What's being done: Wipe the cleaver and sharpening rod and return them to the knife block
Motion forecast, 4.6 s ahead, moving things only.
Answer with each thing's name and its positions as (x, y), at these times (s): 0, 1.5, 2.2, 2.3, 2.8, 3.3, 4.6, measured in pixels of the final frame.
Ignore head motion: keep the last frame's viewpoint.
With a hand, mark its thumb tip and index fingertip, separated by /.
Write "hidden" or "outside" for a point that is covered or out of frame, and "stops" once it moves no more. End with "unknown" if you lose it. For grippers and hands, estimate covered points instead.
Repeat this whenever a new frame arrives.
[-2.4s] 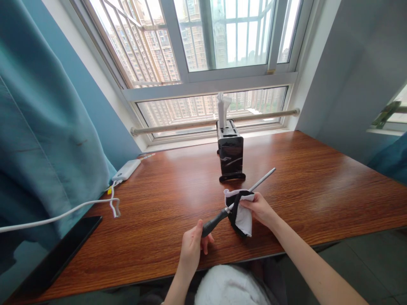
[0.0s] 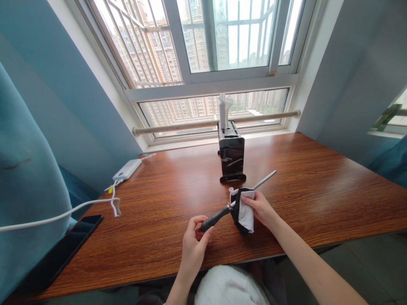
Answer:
sharpening rod with dark handle: (230, 208) (220, 209) (212, 195) (215, 188) (203, 124) (193, 71) (224, 77)
black and white cloth: (243, 210) (258, 191) (252, 196) stops
left hand: (211, 227)/(205, 222) (189, 223)/(191, 221) (186, 202)/(181, 196) (188, 188)/(184, 182) (179, 87)/(182, 94) (168, 26)/(165, 32) (219, 64)/(218, 48)
right hand: (241, 199)/(237, 195) (267, 180)/(262, 179) (262, 183)/(257, 181) (260, 184)/(255, 182) (254, 187)/(248, 188) stops

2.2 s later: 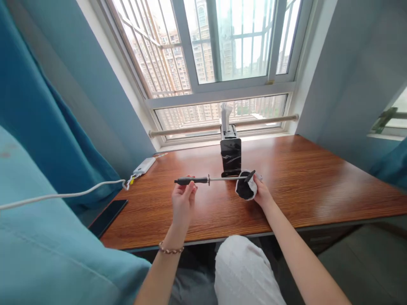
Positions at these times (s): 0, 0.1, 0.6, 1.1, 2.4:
sharpening rod with dark handle: (212, 180) (213, 173) (205, 128) (200, 90) (222, 92)
left hand: (193, 183)/(189, 180) (195, 171)/(191, 168) (190, 105)/(192, 108) (184, 65)/(182, 68) (219, 84)/(218, 72)
right hand: (254, 175)/(250, 174) (252, 176)/(249, 175) (246, 178)/(242, 179) stops

